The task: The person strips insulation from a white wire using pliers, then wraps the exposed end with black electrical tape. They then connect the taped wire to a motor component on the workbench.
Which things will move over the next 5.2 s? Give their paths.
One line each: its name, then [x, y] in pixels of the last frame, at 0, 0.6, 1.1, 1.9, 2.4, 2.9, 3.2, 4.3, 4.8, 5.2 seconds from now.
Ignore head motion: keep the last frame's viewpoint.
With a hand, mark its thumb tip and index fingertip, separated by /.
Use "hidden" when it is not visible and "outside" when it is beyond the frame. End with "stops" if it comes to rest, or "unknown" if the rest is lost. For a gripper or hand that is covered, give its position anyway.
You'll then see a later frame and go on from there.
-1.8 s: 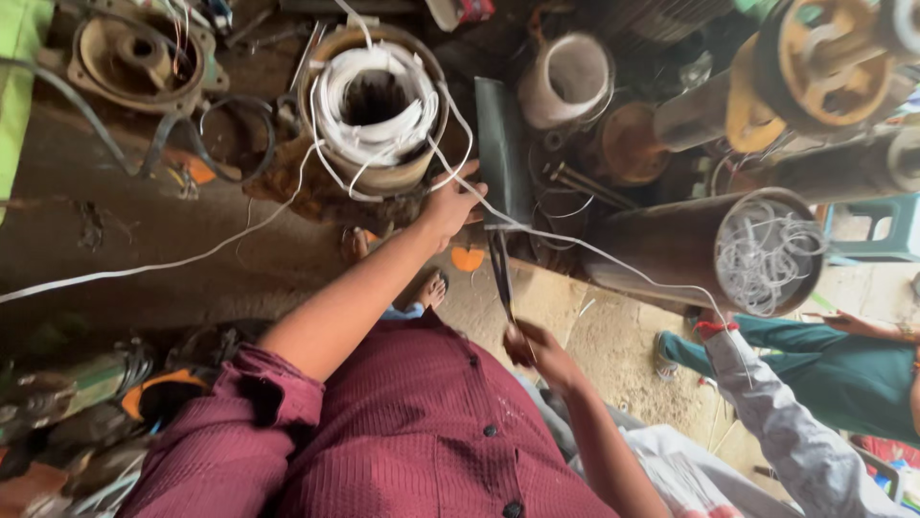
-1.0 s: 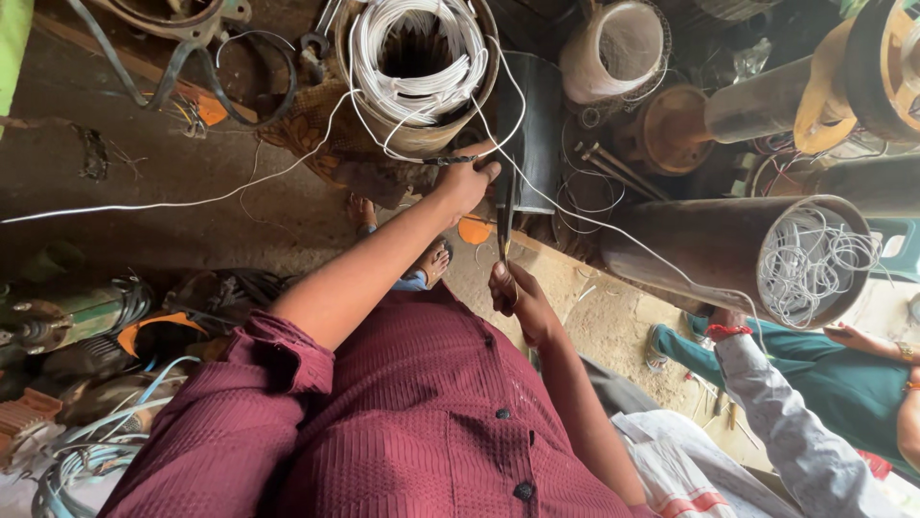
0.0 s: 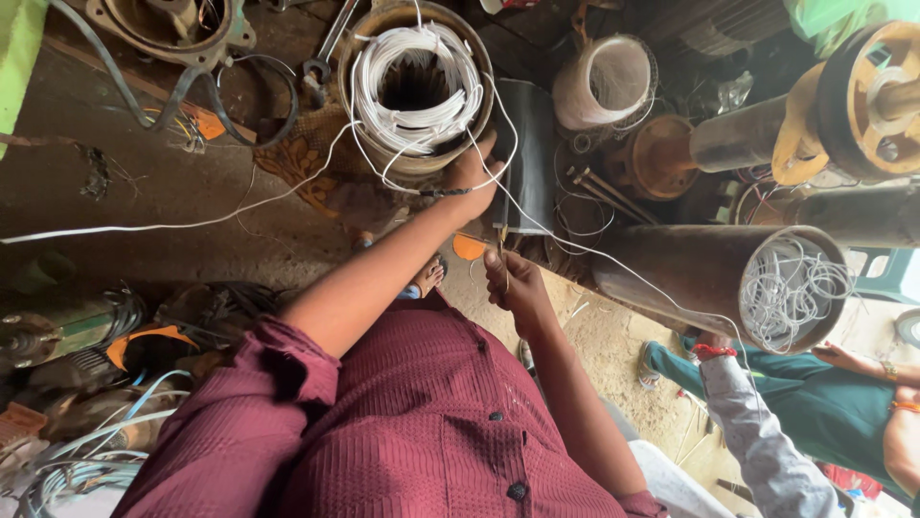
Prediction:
brass-handled scissors: [503, 230] [509, 221] [509, 196] [552, 230] [513, 230] [502, 219] [516, 176] [508, 171] stops
black rubber sheet: [526, 155] [531, 161] [530, 155] [540, 178] [556, 194] [533, 186] [509, 183] stops
strip of black tape: hidden hidden hidden [501, 125] [476, 161] [466, 171] [459, 189] [436, 216] [437, 261] [430, 265]
left hand: [500, 168]/[494, 135] [508, 159]/[506, 130] [506, 157]/[507, 130] [524, 146]/[521, 139] [497, 176]/[497, 173] [488, 168]/[484, 164] [473, 208]/[466, 204] [431, 228]/[432, 230] [418, 262]/[432, 264] [409, 271]/[425, 273]
right hand: [491, 253]/[491, 275] [495, 244]/[495, 266] [500, 210]/[502, 235] [522, 265]/[522, 276] [490, 257]/[486, 275] [483, 243]/[484, 267] [503, 211]/[503, 213] [440, 235]/[439, 217] [442, 285]/[463, 266] [435, 294]/[456, 282]

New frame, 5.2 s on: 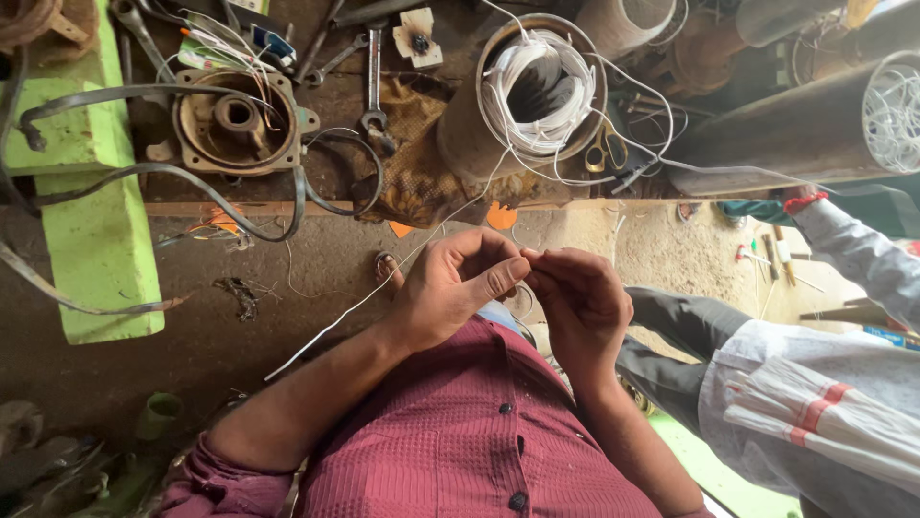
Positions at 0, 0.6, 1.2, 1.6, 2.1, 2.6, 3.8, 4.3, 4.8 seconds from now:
strip of black tape: [523, 255] [509, 260] [463, 291] [506, 269] [513, 286] [508, 275] [609, 287] [586, 205] [536, 156]
white spliced lead wire: [624, 176] [624, 176] [624, 176] [624, 176] [624, 176] [624, 176] [624, 176] [624, 176] [576, 129]
left hand: [516, 269]/[523, 263] [508, 270]/[505, 267] [501, 278]/[492, 269] [499, 282]/[493, 268] [496, 295]/[488, 283] [503, 290]/[497, 281] [503, 325]/[504, 306] [500, 114]/[520, 93] [465, 131]/[487, 118]
right hand: [535, 278]/[551, 258] [517, 279]/[531, 257] [558, 255]/[553, 261] [519, 287]/[519, 269] [552, 291]/[548, 268] [509, 293]/[520, 275] [701, 271]/[725, 247] [595, 206]/[600, 180] [549, 143]/[548, 130]

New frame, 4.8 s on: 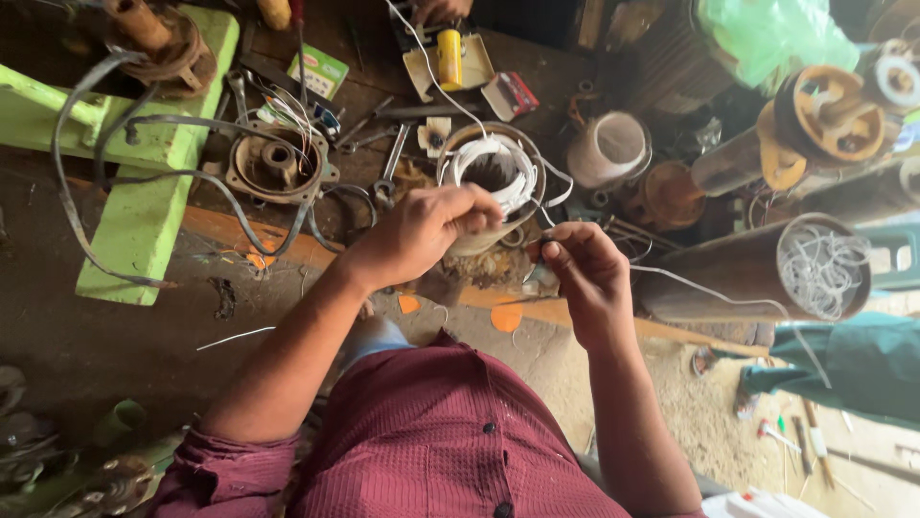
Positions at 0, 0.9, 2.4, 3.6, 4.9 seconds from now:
strip of black tape: [536, 253] [535, 240] [538, 214] [542, 223] [569, 216]
white spliced lead wire: [529, 211] [530, 224] [530, 217] [549, 212] [559, 214]
left hand: [479, 219]/[498, 212] [517, 225]/[509, 215] [523, 226]/[513, 215] [524, 238]/[546, 216] [552, 260]/[555, 220]
right hand: [548, 245]/[549, 235] [547, 234]/[544, 233] [542, 230]/[546, 220] [548, 242]/[546, 235] [567, 217]/[558, 208]

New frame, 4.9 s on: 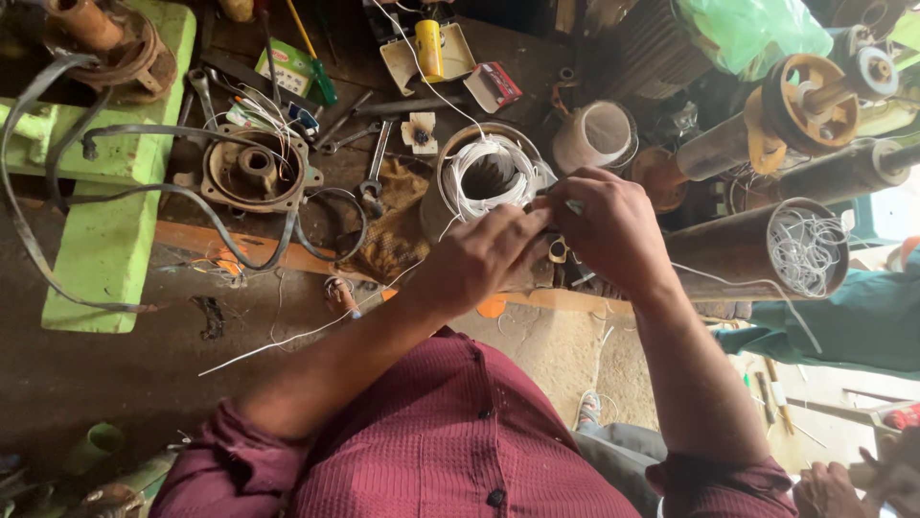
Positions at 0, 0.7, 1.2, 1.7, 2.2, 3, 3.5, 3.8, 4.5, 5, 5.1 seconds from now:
strip of black tape: [555, 206] [541, 188] [552, 244] [581, 238] [581, 278] [577, 264] [564, 291] [570, 260] [548, 289] [561, 247] [550, 284]
white spliced lead wire: [546, 206] [535, 204] [555, 242] [580, 244] [575, 247] [579, 246] [580, 264] [572, 249] [560, 264] [565, 262] [567, 265]
left hand: [541, 251]/[541, 211] [528, 235]/[528, 215] [535, 243]/[546, 232] [564, 266]/[566, 245] [560, 278]/[562, 258] [565, 264]/[564, 249] [567, 274]/[568, 259] [555, 269]/[553, 254] [545, 268]/[554, 258] [549, 272]/[550, 249] [551, 275]/[547, 264]
right hand: [552, 207]/[543, 199] [549, 201]/[552, 191] [556, 249]/[543, 251] [585, 222]/[592, 212] [575, 265]/[598, 258] [594, 236]/[610, 240] [594, 271]/[595, 240] [574, 254]/[590, 233] [561, 278]/[549, 274] [572, 227]/[580, 207] [582, 265]/[588, 239]

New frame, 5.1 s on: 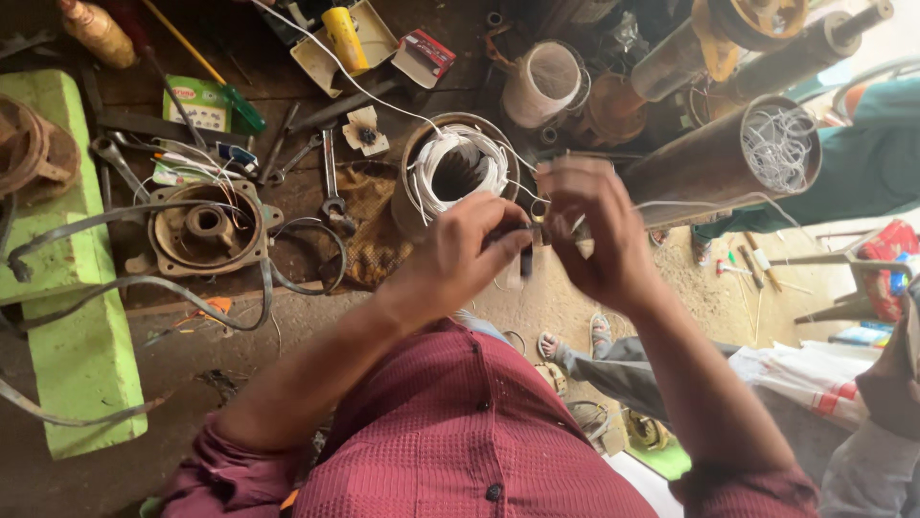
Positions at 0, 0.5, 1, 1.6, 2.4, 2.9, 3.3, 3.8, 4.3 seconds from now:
strip of black tape: [526, 252] [518, 212] [519, 228] [496, 211] [486, 195] [480, 221] [484, 206] [491, 219] [478, 203]
white spliced lead wire: [538, 226] [523, 227] [524, 225] [503, 219] [490, 207] [484, 217] [488, 204] [489, 213] [484, 212]
left hand: [524, 242]/[517, 229] [510, 242]/[507, 219] [505, 231]/[512, 221] [500, 234]/[490, 211] [477, 226]/[467, 194] [476, 230]/[479, 212] [471, 210]/[463, 201] [482, 225]/[468, 202] [482, 226]/[465, 203]
right hand: [552, 224]/[552, 198] [519, 186]/[516, 175] [518, 235]/[517, 230] [510, 197]/[507, 162] [481, 182]/[473, 165] [485, 234]/[478, 227] [487, 224]/[491, 212] [489, 250]/[498, 248] [483, 164]/[474, 162]

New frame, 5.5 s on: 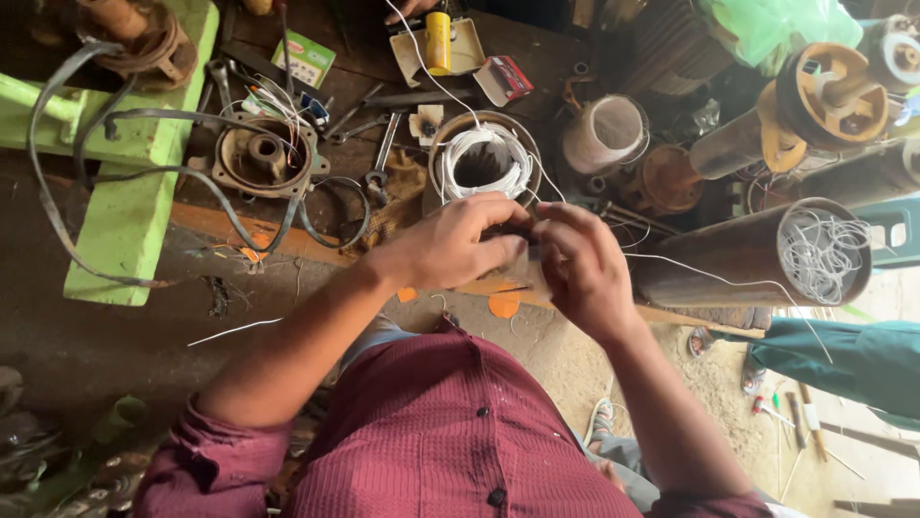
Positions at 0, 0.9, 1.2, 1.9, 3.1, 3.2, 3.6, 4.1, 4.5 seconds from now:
strip of black tape: [532, 239] [535, 236] [530, 240] [527, 236] [512, 228] [515, 231] [521, 226] [522, 223] [524, 230]
left hand: [521, 247]/[529, 231] [533, 252]/[524, 235] [517, 241]/[517, 226] [518, 239]/[524, 234] [518, 245]/[507, 207] [523, 245]/[509, 217] [520, 238]/[518, 222] [518, 229]/[515, 218] [513, 228]/[515, 220]
right hand: [546, 244]/[542, 223] [571, 225]/[569, 208] [536, 236]/[540, 234] [536, 248]/[546, 223] [550, 253]/[558, 243] [549, 222]/[566, 215] [572, 208]/[587, 210] [508, 295]/[523, 268] [527, 238]/[523, 235]

